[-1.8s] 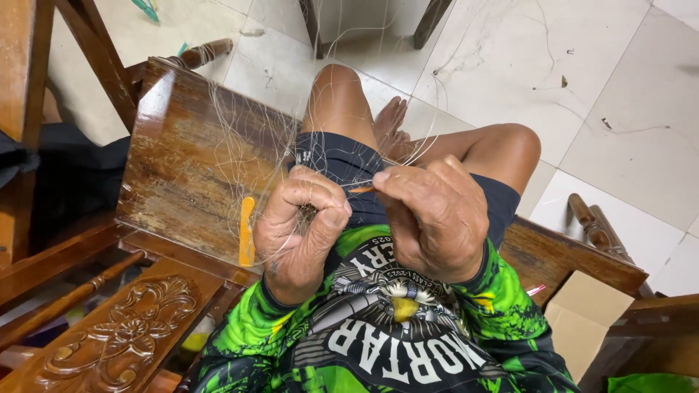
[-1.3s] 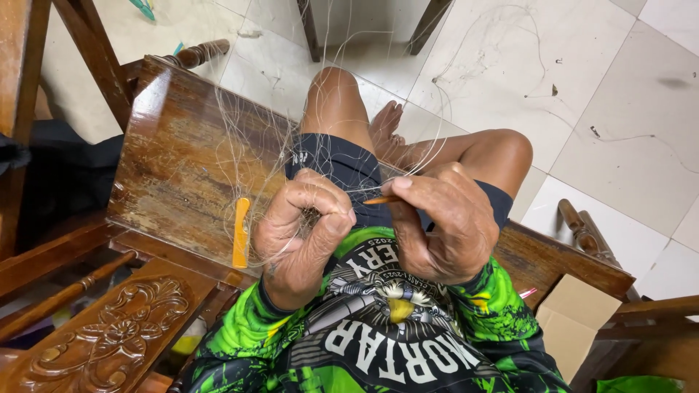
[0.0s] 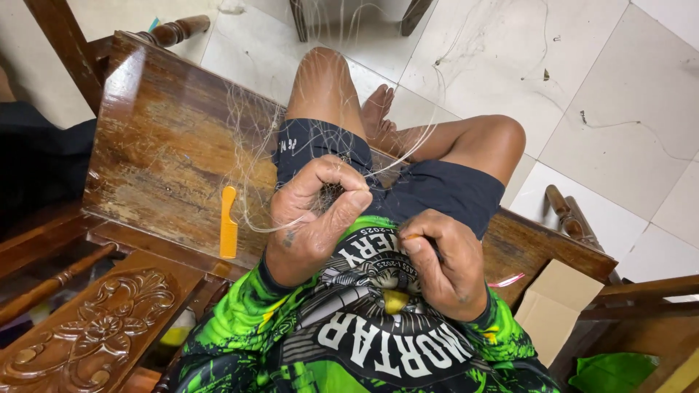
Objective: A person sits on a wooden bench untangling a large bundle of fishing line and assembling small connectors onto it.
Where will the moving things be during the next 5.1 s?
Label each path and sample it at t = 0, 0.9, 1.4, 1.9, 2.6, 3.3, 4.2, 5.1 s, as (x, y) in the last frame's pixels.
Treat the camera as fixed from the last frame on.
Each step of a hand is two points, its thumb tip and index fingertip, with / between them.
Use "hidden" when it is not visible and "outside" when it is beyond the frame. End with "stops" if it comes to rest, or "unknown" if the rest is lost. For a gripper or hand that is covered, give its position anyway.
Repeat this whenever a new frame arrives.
clear fishing line net: (300, 153) (321, 158) (323, 152) (311, 151) (309, 154) (312, 164) (314, 153) (336, 159)
small orange netting needle: (411, 237) (420, 282) (401, 305) (404, 305) (397, 264) (388, 218) hidden (433, 288)
left hand: (363, 190)/(359, 198) (362, 200)/(360, 180) (385, 202)/(386, 205) (373, 198)/(366, 201) (375, 208)/(368, 209) (361, 223)/(358, 220) (374, 205)/(366, 208) (377, 204)/(370, 191)
right hand: (415, 239)/(407, 238) (395, 256)/(384, 248) (391, 267)/(374, 260) (407, 306)/(399, 279) (435, 228)/(406, 198) (393, 219)/(402, 217) (458, 254)/(450, 259) (407, 251)/(406, 263)

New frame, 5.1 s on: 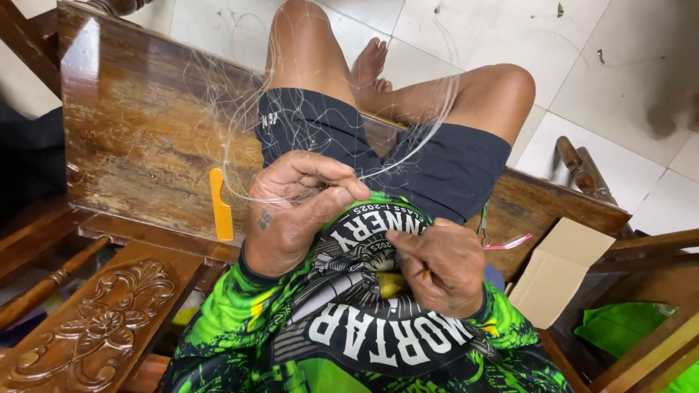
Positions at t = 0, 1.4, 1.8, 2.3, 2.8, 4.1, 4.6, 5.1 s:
clear fishing line net: (306, 142) (305, 136) (313, 136) (266, 160) (227, 169) (240, 177) (241, 178) (239, 191)
small orange netting needle: (427, 274) (444, 290) (418, 308) (402, 321) (384, 337) (341, 225) (345, 239) (366, 217)
left hand: (358, 190)/(349, 175) (364, 195)/(369, 199) (378, 222)/(358, 225) (374, 264)/(329, 258) (324, 280)/(297, 261) (303, 230)/(321, 262) (297, 223)/(321, 262) (312, 241)/(340, 262)
right hand: (398, 235)/(397, 249) (409, 263)/(385, 265) (392, 272)/(368, 273) (377, 324)/(348, 301) (364, 331)/(359, 293) (355, 214)/(355, 220) (357, 234)/(361, 234) (357, 262)/(356, 270)

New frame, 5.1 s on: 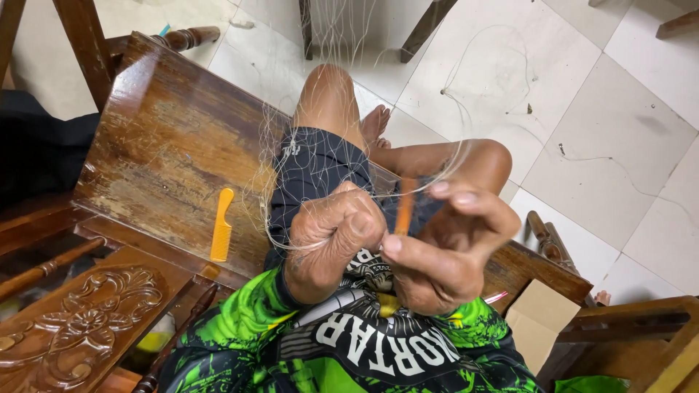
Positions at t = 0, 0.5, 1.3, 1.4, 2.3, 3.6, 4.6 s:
clear fishing line net: (311, 175) (316, 160) (318, 144) (303, 141) (298, 142) (326, 145) (337, 143)
small orange netting needle: (405, 207) hidden hidden hidden (404, 205) (416, 219) (423, 184)
left hand: (365, 217)/(375, 247) (347, 205)/(358, 238) (365, 210)/(331, 211) (350, 205)/(317, 198) (352, 222)/(311, 207) (369, 228)/(331, 214) (372, 197)/(371, 195)
right hand: (392, 245)/(394, 247) (518, 315)/(509, 314) (408, 285)/(384, 272) (406, 276)/(384, 264) (375, 172)/(381, 166) (382, 184)/(408, 157) (406, 152)/(421, 127)

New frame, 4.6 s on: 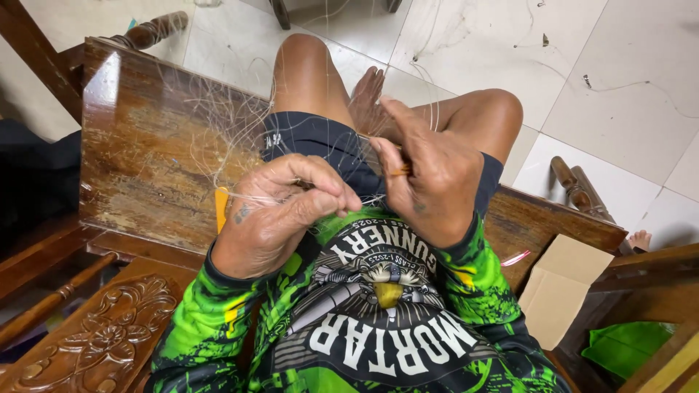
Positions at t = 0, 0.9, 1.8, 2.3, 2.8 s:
clear fishing line net: (289, 142) (300, 148) (282, 177) (310, 187) (315, 188)
small orange netting needle: (400, 170) (430, 248) hidden hidden (391, 252)
left hand: (336, 198)/(336, 196) (310, 202)/(316, 208) (317, 247)/(325, 248) (342, 278)/(342, 278) (355, 273)/(355, 270)
right hand: (376, 135)/(387, 104) (396, 221)/(384, 206) (510, 297)/(473, 282) (441, 266)/(439, 263) (415, 242)/(410, 240)

